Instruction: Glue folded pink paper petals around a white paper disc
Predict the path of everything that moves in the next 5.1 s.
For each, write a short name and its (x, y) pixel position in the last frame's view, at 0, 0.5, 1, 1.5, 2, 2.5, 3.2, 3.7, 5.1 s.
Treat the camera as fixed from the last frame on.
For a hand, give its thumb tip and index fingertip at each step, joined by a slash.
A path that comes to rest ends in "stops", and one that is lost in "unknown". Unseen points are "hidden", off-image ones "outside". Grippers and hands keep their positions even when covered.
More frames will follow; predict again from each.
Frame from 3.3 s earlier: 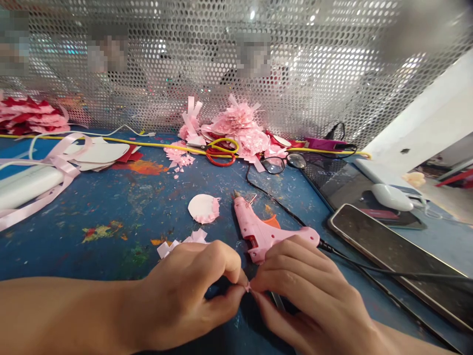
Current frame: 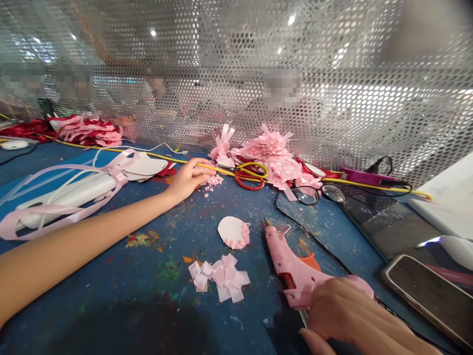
pink hot glue gun: (297, 271) (297, 271) (297, 271) (297, 271) (297, 271) (297, 271) (297, 271) (296, 272) (343, 318)
left hand: (210, 177)/(210, 166) (212, 177)/(209, 169) (212, 178)/(214, 179) (250, 246)/(249, 256) (203, 174)/(208, 175) (185, 181)/(186, 185) (245, 261)/(246, 271) (256, 277)/(256, 281) (247, 238)/(249, 239)

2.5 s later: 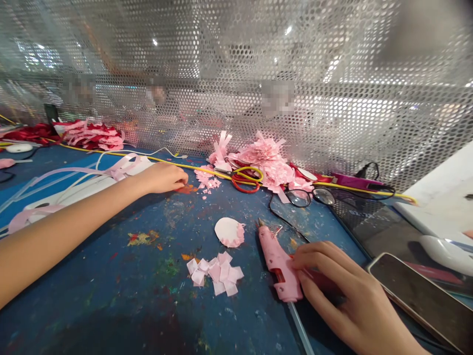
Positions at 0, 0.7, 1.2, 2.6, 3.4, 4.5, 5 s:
pink hot glue gun: (285, 266) (285, 266) (286, 268) (320, 301) (306, 310) (289, 275) (289, 275)
small pink paper petal: hidden hidden hidden (239, 236) (240, 243) (278, 311) (282, 312)
left hand: (184, 184)/(185, 188) (238, 256)/(239, 266) (248, 270)/(248, 274) (241, 236)/(242, 237) (242, 240)/(240, 243) (282, 315)/(273, 309) (277, 318)/(277, 300)
right hand: (302, 273)/(292, 272) (301, 272)/(290, 272) (303, 283)/(282, 255) (318, 297)/(299, 281) (310, 298)/(296, 300) (306, 329)/(286, 332) (308, 323)/(285, 331)

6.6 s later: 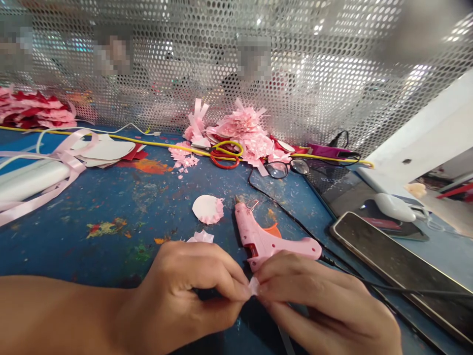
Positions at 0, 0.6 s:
left hand: (243, 293)/(247, 308) (237, 285)/(243, 281)
right hand: (268, 288)/(258, 304) (262, 292)/(297, 297)

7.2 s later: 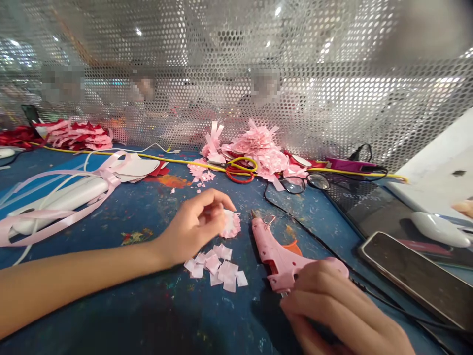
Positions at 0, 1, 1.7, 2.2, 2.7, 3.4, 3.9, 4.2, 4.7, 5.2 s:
left hand: (223, 213)/(229, 212) (236, 241)/(248, 286) (249, 340)/outside outside unknown

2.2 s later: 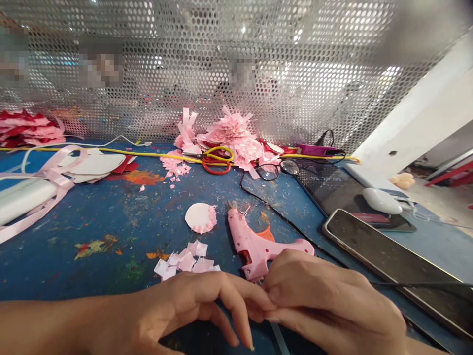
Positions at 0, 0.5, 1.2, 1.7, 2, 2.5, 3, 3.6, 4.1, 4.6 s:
pink hot glue gun: (256, 246) (256, 246) (256, 246) (256, 246) (256, 246) (256, 246) (256, 246) (257, 239) (280, 264) (277, 288)
small pink paper petal: hidden hidden hidden hidden hidden hidden hidden (213, 240) (207, 228) (207, 228)
right hand: (272, 320)/(267, 308) (277, 327)/(272, 328) (267, 304)/(275, 313) (266, 305)/(268, 316) outside/(294, 346) unknown

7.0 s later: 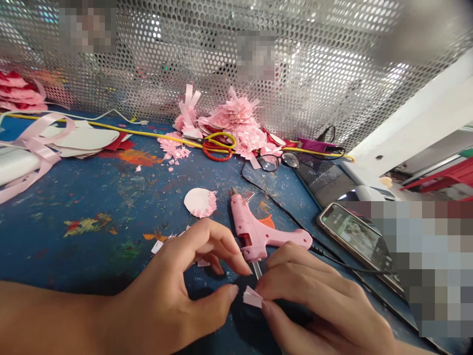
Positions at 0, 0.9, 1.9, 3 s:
left hand: (232, 285)/(236, 264) (231, 291)/(240, 285) (229, 292)/(240, 284) (224, 292)/(242, 284)
right hand: (266, 287)/(255, 302) (262, 296)/(255, 317) (264, 294)/(256, 317) (265, 288)/(256, 309)

